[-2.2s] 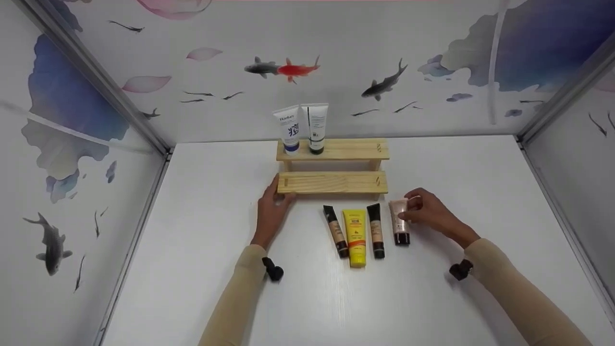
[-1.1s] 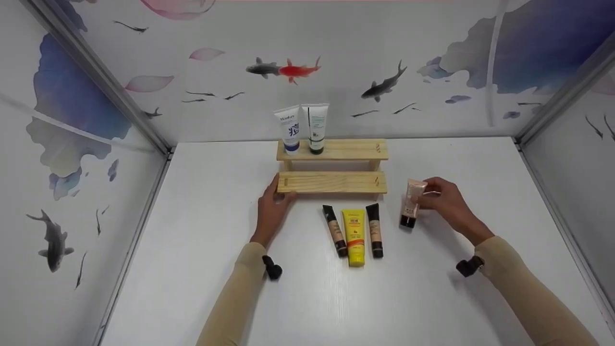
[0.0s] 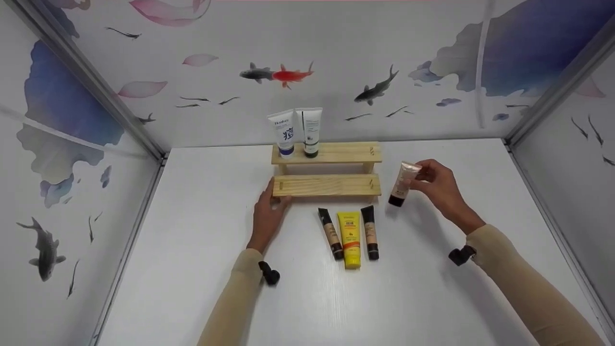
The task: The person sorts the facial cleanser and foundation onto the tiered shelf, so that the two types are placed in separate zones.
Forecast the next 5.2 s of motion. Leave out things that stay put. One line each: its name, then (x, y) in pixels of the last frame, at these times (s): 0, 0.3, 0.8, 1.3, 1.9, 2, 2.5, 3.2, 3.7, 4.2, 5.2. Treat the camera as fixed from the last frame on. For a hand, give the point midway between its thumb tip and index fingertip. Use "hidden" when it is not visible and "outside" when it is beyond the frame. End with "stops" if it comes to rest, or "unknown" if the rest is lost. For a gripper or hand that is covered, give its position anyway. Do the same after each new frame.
short beige foundation tube: (403, 184) (395, 179) (385, 176) (377, 173) (356, 172) (353, 172) (338, 171) (319, 172) (306, 175) (299, 175) (291, 174)
right hand: (410, 176) (403, 172) (392, 170) (384, 167) (363, 165) (360, 164) (346, 163) (325, 165) (313, 167) (305, 169) (295, 167)

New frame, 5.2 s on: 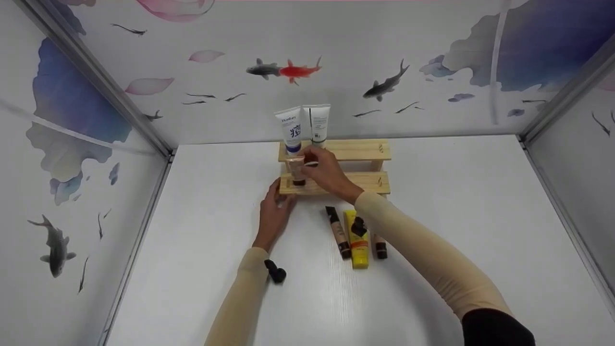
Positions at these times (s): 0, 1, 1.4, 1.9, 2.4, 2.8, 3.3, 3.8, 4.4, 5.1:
right hand: (302, 164) (306, 167) (316, 171) (340, 180) (359, 183) (368, 191) (378, 203) (384, 209) (383, 213) (379, 214)

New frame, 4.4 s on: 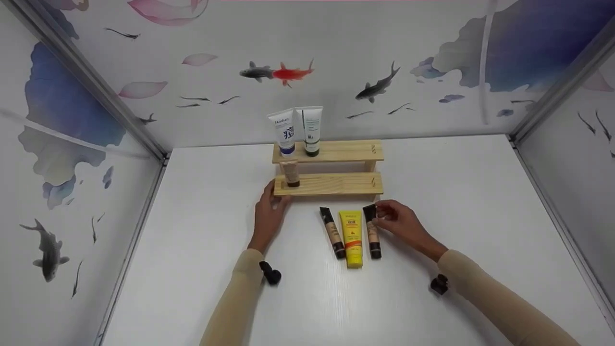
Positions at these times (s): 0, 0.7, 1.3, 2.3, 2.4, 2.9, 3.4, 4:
slim black and tan foundation tube: (373, 232) (372, 231) (372, 230) (385, 205) (386, 203) (386, 189) (382, 175) (362, 171)
right hand: (377, 213) (373, 214) (373, 216) (389, 192) (389, 189) (389, 177) (387, 164) (366, 162)

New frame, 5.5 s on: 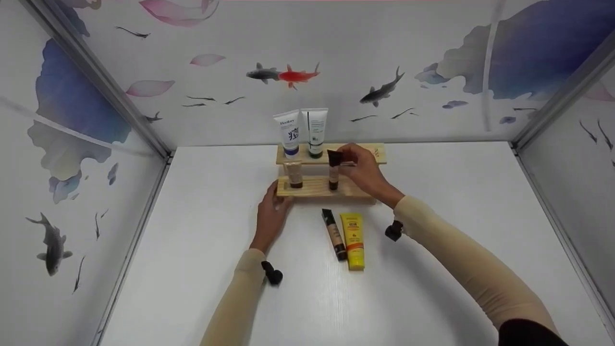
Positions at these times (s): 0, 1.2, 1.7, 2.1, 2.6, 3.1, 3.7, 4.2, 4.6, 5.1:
slim black and tan foundation tube: (334, 170) (318, 171) stops
right hand: (337, 164) (322, 165) (321, 166) (320, 166) (323, 169) (337, 178) (349, 193) (355, 209) (356, 219) (359, 222)

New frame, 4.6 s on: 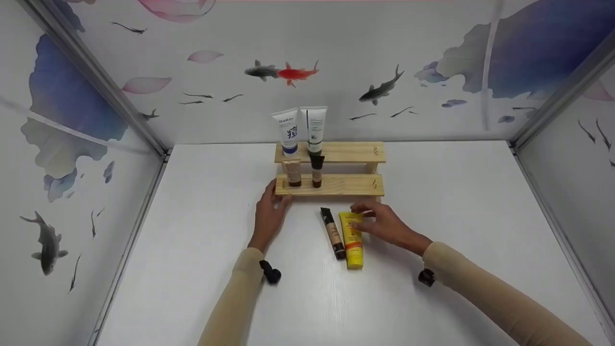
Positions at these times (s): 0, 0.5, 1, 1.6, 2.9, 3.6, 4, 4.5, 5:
yellow tube: (353, 238) (353, 238) (353, 238) (353, 239) (361, 237) (363, 232) (366, 225) (374, 208) (381, 193)
right hand: (354, 218) (357, 221) (356, 221) (356, 222) (367, 220) (365, 212) (370, 208) (379, 194) (387, 180)

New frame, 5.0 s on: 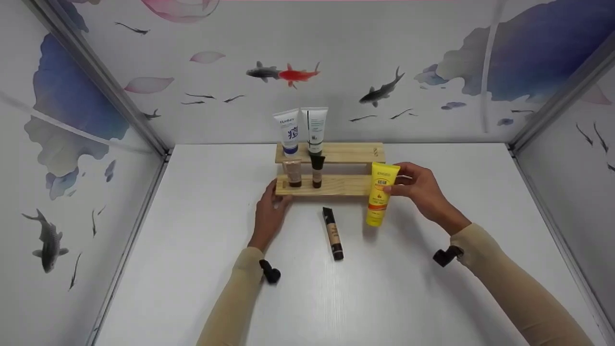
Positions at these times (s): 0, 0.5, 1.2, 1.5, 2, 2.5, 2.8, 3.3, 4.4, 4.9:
yellow tube: (381, 193) (381, 179) (379, 168) (377, 165) (375, 157) (369, 147) (365, 140) (357, 137) (347, 135) (348, 135)
right hand: (387, 181) (389, 167) (387, 156) (386, 153) (382, 144) (379, 135) (373, 130) (364, 127) (354, 126) (357, 136)

